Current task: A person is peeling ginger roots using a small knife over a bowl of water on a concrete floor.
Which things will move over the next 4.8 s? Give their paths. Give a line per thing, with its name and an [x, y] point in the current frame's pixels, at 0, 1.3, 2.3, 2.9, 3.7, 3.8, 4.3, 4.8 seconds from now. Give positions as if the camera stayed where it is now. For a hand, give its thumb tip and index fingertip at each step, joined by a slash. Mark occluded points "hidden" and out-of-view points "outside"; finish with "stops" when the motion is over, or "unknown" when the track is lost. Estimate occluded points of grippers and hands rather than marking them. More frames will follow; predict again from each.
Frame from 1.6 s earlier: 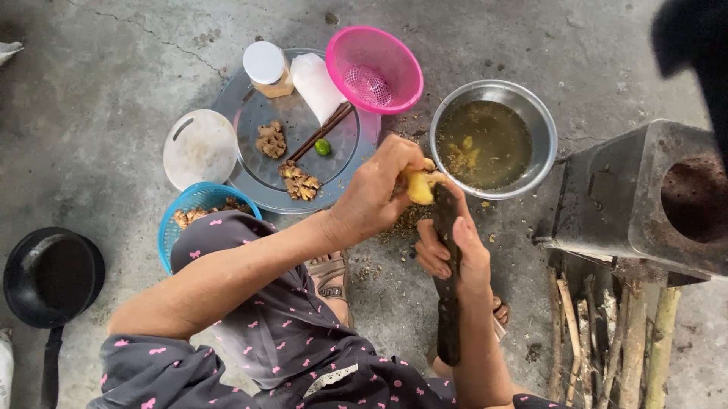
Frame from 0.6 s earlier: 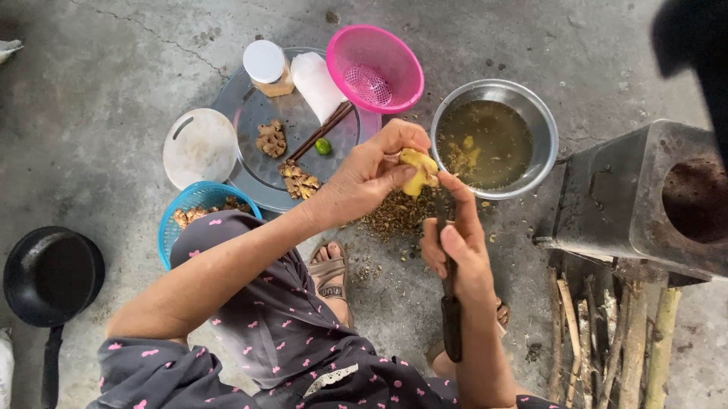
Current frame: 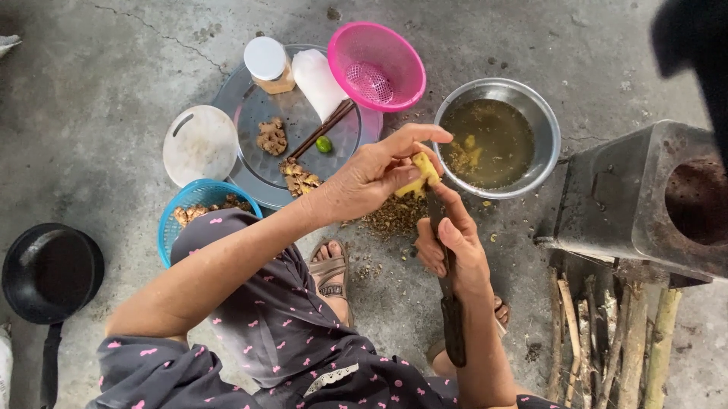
peeled yellow ginger piece: [420, 174] [412, 175] [418, 175] [425, 174] [427, 171] [424, 169] [427, 173] [402, 133]
dark-bladed knife: [446, 275] [441, 278] [431, 285] [433, 280] [446, 281] [445, 280] [468, 269] [454, 258]
left hand: [421, 168]/[449, 133] [416, 152]/[443, 112] [418, 154]/[450, 133] [422, 149]/[452, 137] [429, 177]/[444, 150] [428, 176]/[439, 145] [420, 175]/[440, 160] [394, 124]/[397, 99]
right hand: [447, 221]/[433, 181] [447, 216]/[428, 179] [424, 230]/[419, 184] [449, 218]/[432, 179] [474, 205]/[447, 169] [473, 207]/[444, 177] [491, 187]/[447, 161] [479, 186]/[445, 154]

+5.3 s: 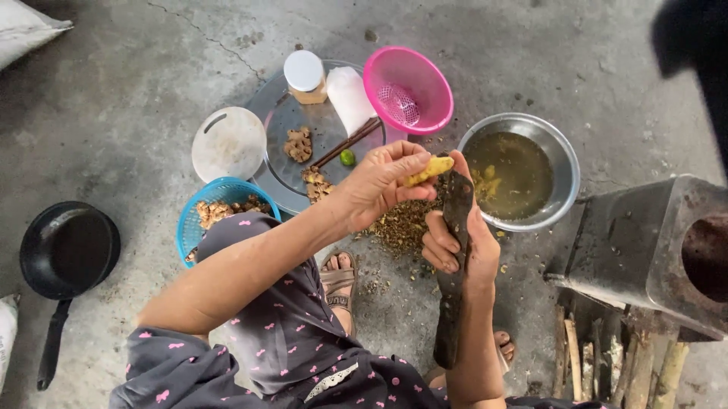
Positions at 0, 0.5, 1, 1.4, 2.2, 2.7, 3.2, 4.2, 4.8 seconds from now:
peeled yellow ginger piece: [430, 169] [423, 168] [422, 164] [426, 167] [417, 174] [418, 168] [418, 173] [418, 163] [432, 149]
dark-bladed knife: [452, 269] [446, 265] [436, 267] [433, 268] [452, 267] [447, 266] [444, 266] [458, 267] [449, 268]
left hand: [423, 153]/[424, 154] [424, 148]/[411, 158] [424, 140]/[426, 137] [423, 139]/[440, 149] [420, 138]/[436, 154] [427, 139]/[434, 161] [431, 147]/[442, 169] [422, 134]/[437, 161] [430, 159]/[438, 133]
right hand: [482, 202]/[459, 151] [454, 204]/[445, 157] [435, 214]/[455, 155] [434, 214]/[452, 154] [476, 198]/[447, 158] [472, 196]/[457, 152] [457, 203]/[439, 160] [477, 206]/[457, 162] [477, 207]/[457, 158]

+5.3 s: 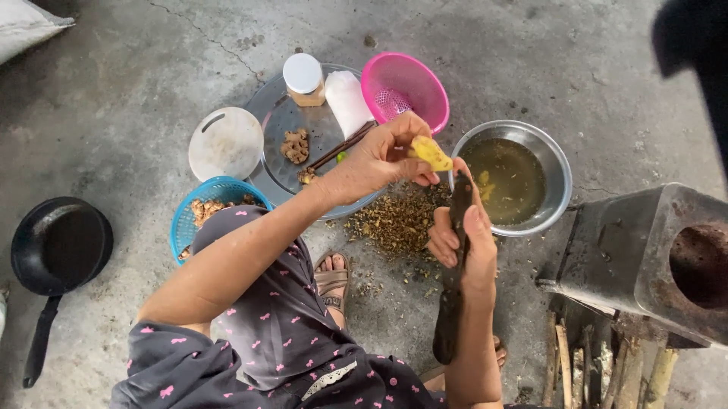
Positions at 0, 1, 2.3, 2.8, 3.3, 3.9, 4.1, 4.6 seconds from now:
peeled yellow ginger piece: [431, 153] [431, 155] [441, 150] [439, 164] [431, 170] [424, 164] [431, 166] [432, 167]
dark-bladed knife: [453, 269] [456, 268] [445, 266] [436, 267] [447, 270] stops
left hand: [429, 163]/[434, 139] [431, 166]/[429, 145] [432, 158]/[424, 142] [443, 179]/[454, 134] [424, 174]/[455, 145] [416, 171]/[435, 134] [424, 180]/[443, 143] [434, 177]/[449, 147]
right hand: [480, 206]/[459, 160] [487, 205]/[467, 160] [471, 210]/[468, 162] [453, 208]/[470, 167] [443, 210]/[440, 172] [466, 206]/[450, 161] [461, 207]/[452, 165] [459, 207]/[452, 167]

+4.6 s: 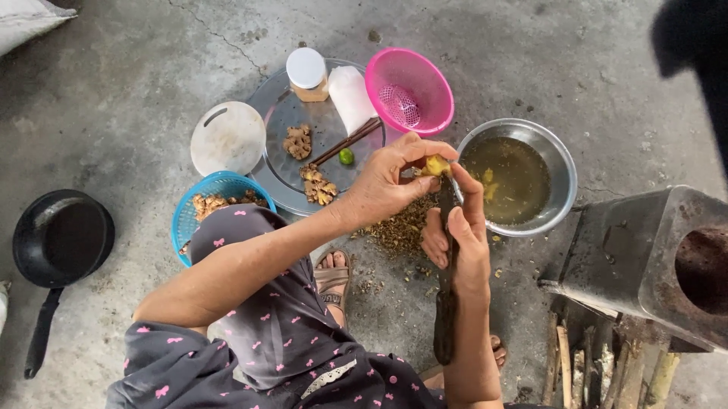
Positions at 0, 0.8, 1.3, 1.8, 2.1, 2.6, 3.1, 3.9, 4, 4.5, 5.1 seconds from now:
peeled yellow ginger piece: [435, 166] [427, 153] [429, 163] [428, 159] [426, 163] [426, 166] [423, 169] [423, 173] [421, 171] [426, 158] [429, 152]
left hand: [437, 176]/[452, 146] [424, 151]/[435, 116] [428, 164]/[437, 136] [426, 165]/[426, 142] [429, 159]/[416, 139] [416, 148]/[429, 144] [415, 148]/[426, 141] [423, 151]/[430, 144] [425, 154]/[432, 145] [425, 154]/[435, 127] [427, 157]/[419, 146]
right hand: [462, 207]/[455, 166] [473, 210]/[456, 165] [468, 204]/[447, 175] [485, 198]/[462, 161] [461, 204]/[450, 164] [468, 207]/[447, 172] [465, 211]/[452, 166] [463, 208]/[446, 169] [456, 208]/[445, 165] [477, 198]/[466, 155] [462, 201]/[462, 154]

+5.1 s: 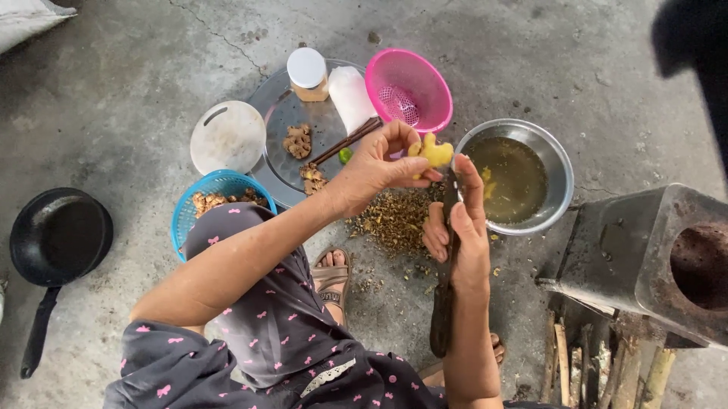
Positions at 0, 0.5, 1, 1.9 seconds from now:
peeled yellow ginger piece: [431, 153] [430, 168] [427, 172] [419, 182]
left hand: [430, 158]/[422, 147] [424, 152]/[436, 147] [426, 162]/[432, 149] [421, 173]/[445, 169]
right hand: [464, 203]/[464, 157] [448, 210]/[464, 153] [453, 209]/[449, 157] [474, 205]/[441, 186]

